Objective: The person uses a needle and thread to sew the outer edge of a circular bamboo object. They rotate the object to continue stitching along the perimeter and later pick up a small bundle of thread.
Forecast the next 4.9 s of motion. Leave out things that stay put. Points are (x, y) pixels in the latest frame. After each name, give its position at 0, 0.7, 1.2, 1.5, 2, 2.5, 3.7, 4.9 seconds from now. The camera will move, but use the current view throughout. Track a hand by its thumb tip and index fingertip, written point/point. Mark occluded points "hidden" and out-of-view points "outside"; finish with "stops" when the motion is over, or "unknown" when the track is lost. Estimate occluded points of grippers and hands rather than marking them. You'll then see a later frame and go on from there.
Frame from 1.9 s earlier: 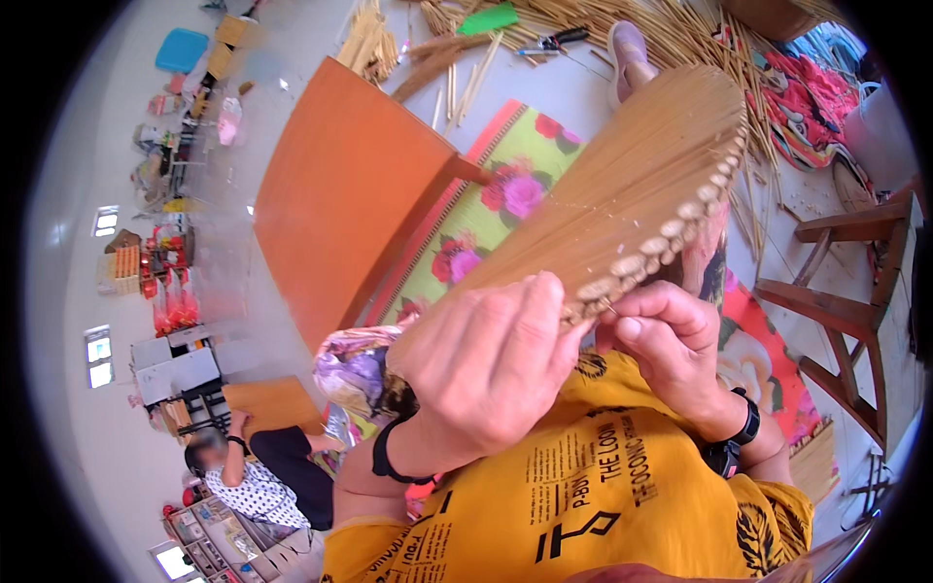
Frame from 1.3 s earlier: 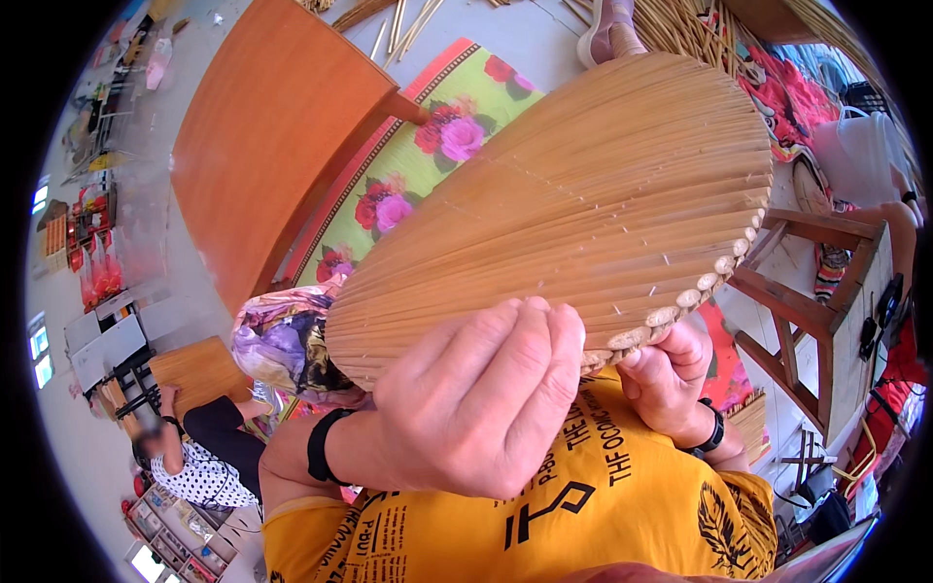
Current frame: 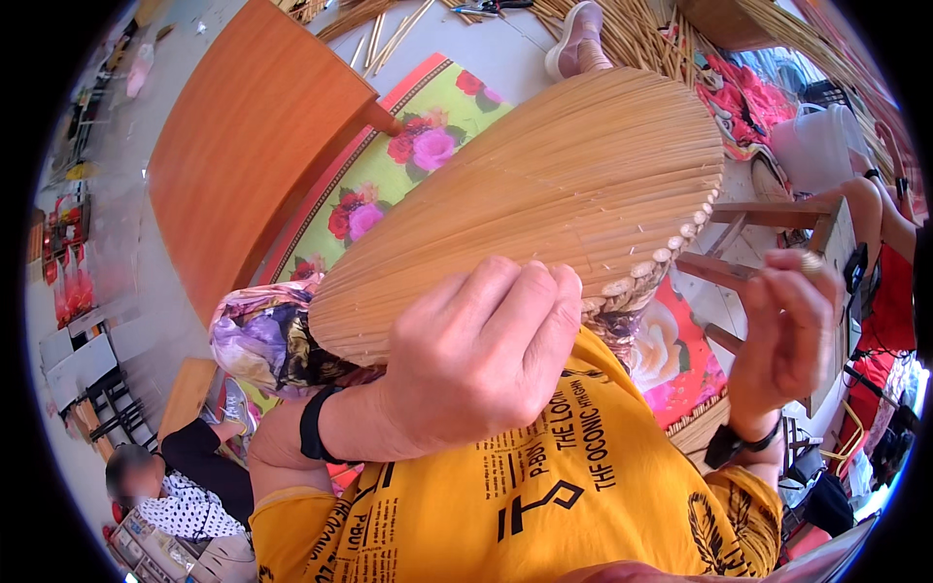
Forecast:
round bamboo disc: (525, 211) (520, 220) (527, 207) (512, 210) (506, 210) (505, 210) (455, 178) (318, 112)
needle with white thread: hidden (577, 59) (584, 153) (585, 198) (579, 221) (580, 227) (513, 184) (376, 4)
left hand: (541, 314)/(557, 272) (544, 311)/(562, 280) (535, 310)/(562, 268) (534, 317)/(546, 275) (544, 322)/(543, 279) (543, 322)/(543, 277) (488, 278)/(466, 223) (325, 56)/(308, 44)
right hand: (754, 281)/(769, 270) (545, 25)/(539, 56) unknown

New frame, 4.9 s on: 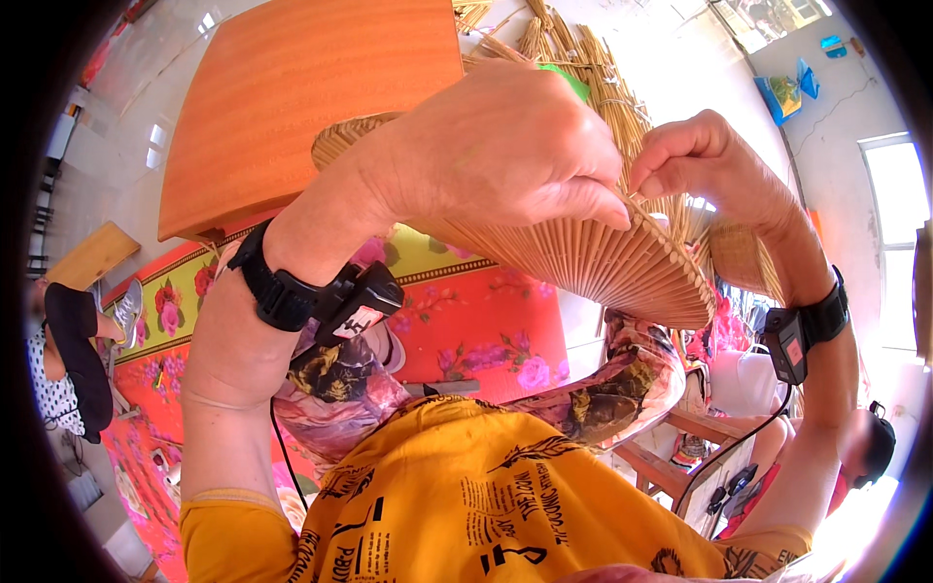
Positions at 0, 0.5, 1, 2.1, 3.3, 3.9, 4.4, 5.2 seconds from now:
round bamboo disc: (547, 240) (549, 240) (548, 240) (690, 288) (635, 353) (657, 340) (679, 295) (682, 259)
needle with white thread: (630, 195) (641, 197) hidden hidden (632, 439) (591, 411) (641, 329) (631, 275)
left hand: (596, 217)/(585, 182) (615, 212)/(597, 180) (617, 213)/(597, 179) (672, 291)/(672, 259) (595, 409)/(629, 389) (610, 384)/(635, 361) (635, 309)/(650, 284) (646, 258)/(647, 240)
right hand: (648, 184)/(635, 184) (650, 192)/(635, 188) (659, 199)/(631, 149) (666, 332)/(658, 316) (694, 444)/(673, 445) (628, 421)/(623, 429) (650, 347)/(641, 344) (632, 297)/(627, 296)

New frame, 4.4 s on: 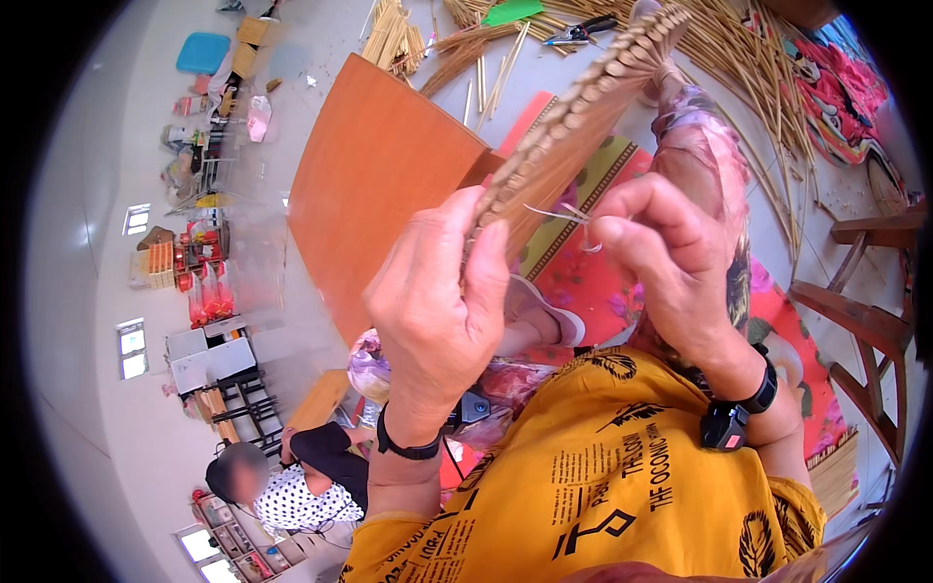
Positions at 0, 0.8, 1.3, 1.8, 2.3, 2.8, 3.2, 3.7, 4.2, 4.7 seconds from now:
round bamboo disc: (561, 146) (536, 106) (532, 106) (542, 105) (557, 115) (596, 180) (585, 219) (578, 225) stops
needle with white thread: (571, 214) (503, 182) (501, 181) (511, 186) (534, 194) (627, 282) hidden hidden hidden hidden
left hand: (495, 224)/(477, 194) (451, 180)/(436, 168) (453, 182)/(438, 171) (465, 190)/(449, 177) (491, 196)/(472, 177) (571, 310)/(551, 253) (575, 333)/(577, 290) (590, 314)/(588, 295) stops
right hand: (603, 224)/(599, 225) (528, 197)/(524, 200) (529, 193)/(523, 199) (539, 195)/(536, 196) (556, 213)/(557, 218) (643, 293)/(628, 289) (678, 324)/(674, 323) (693, 335)/(694, 352) (671, 321)/(670, 323) (687, 334)/(674, 335)

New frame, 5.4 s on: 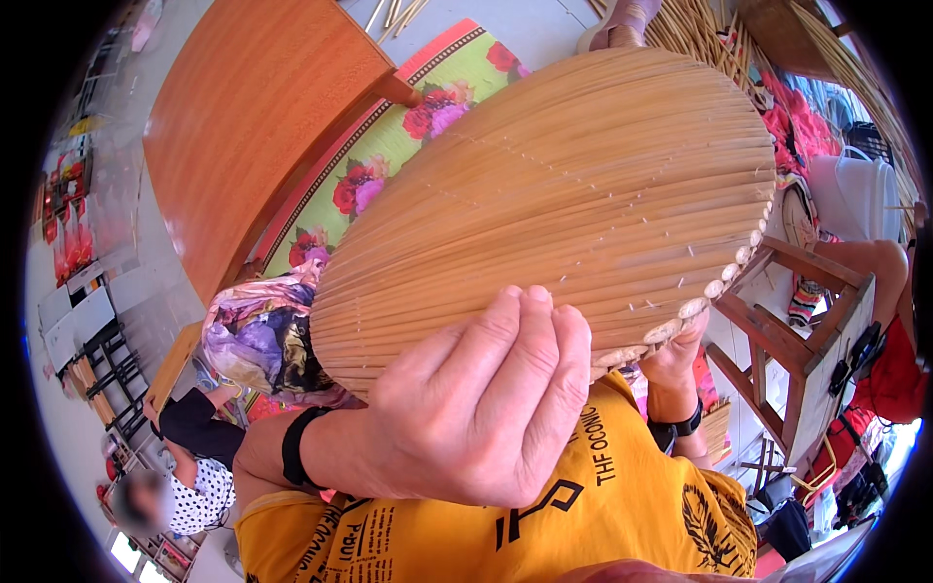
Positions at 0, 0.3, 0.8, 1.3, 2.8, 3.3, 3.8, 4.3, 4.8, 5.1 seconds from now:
round bamboo disc: (542, 219) (541, 220) (536, 227) (531, 236) (489, 262) (499, 243) stops
needle with white thread: hidden hidden hidden hidden (520, 278) (608, 207) (610, 256) stops
left hand: (557, 347)/(557, 310) (552, 342)/(557, 310) (546, 345)/(558, 313) (529, 352)/(551, 320) (533, 353)/(550, 318) (523, 357)/(528, 327) (532, 369)/(539, 333) (537, 375)/(543, 335) unknown
right hand: (617, 318)/(622, 307) (616, 317)/(620, 306) (632, 332)/(627, 292) (730, 376)/(750, 362) outside/(402, 12) (580, 126)/(591, 124) (665, 306)/(646, 269) (654, 297)/(637, 271) (648, 298)/(631, 274) (664, 339)/(622, 289)

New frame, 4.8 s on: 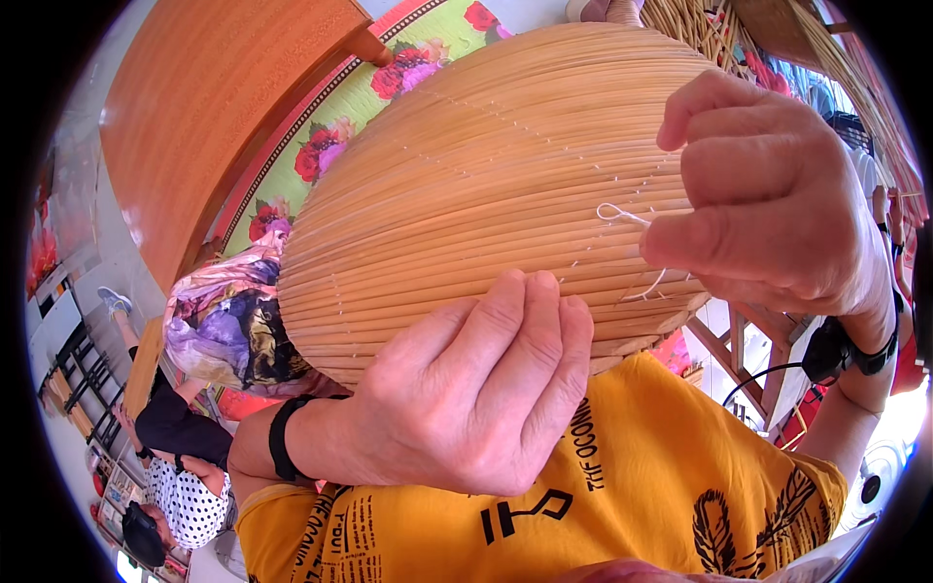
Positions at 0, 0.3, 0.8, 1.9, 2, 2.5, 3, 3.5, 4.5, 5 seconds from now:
round bamboo disc: (501, 204) (501, 205) (505, 206) (248, 130) (248, 129) (236, 156) (231, 166) (240, 167) (254, 100) (606, 312)
needle with white thread: (633, 219) (639, 218) (624, 209) outside outside outside hidden hidden (231, 32) (621, 224)
right hand: (677, 265)/(670, 239) (698, 309)/(668, 254) (698, 314)/(657, 270) outside outside outside outside outside (824, 123)/(739, 29) (609, 323)/(590, 292)

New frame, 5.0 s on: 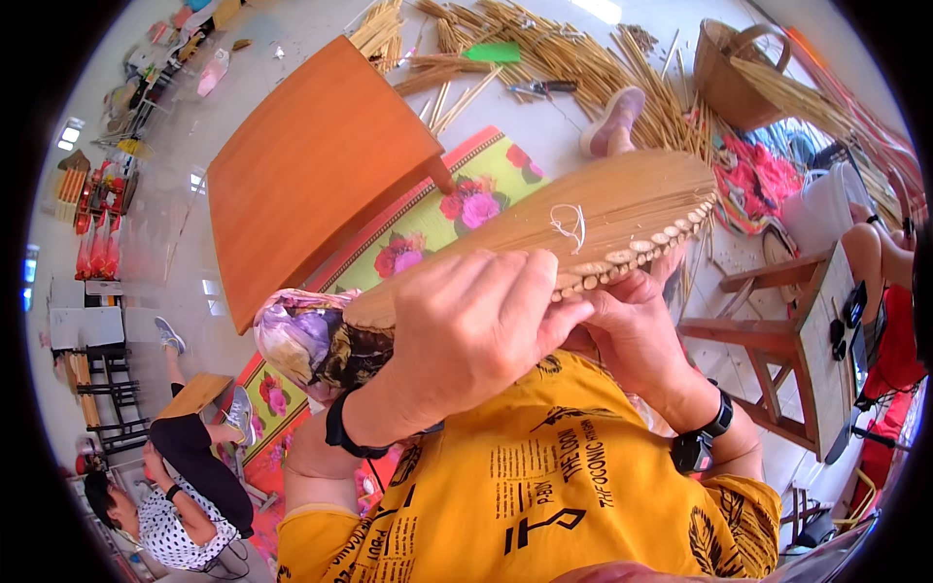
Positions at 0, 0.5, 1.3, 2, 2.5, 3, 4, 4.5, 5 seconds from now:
round bamboo disc: (547, 230) (548, 243) (560, 157) (523, 113) (520, 107) (518, 106) (517, 108) (539, 133) (531, 192)
needle with white thread: (570, 226) (573, 274) (563, 229) (515, 187) (479, 171) (484, 178) (487, 175) (520, 204) (582, 297)
left hand: (563, 300)/(542, 261) (560, 341)/(554, 312) (509, 215)/(501, 188) (459, 154)/(444, 142) (454, 148)/(440, 139) (453, 146)/(438, 141) (455, 149)/(438, 144) (499, 195)/(485, 166) (506, 290)/(521, 229)
right hand: (580, 291)/(565, 273) (579, 350)/(573, 338) (649, 219)/(629, 234) (545, 183)/(546, 178) (508, 194)/(502, 188) (512, 196)/(505, 188) (517, 194)/(509, 188) (540, 215)/(533, 210) (594, 281)/(593, 281)

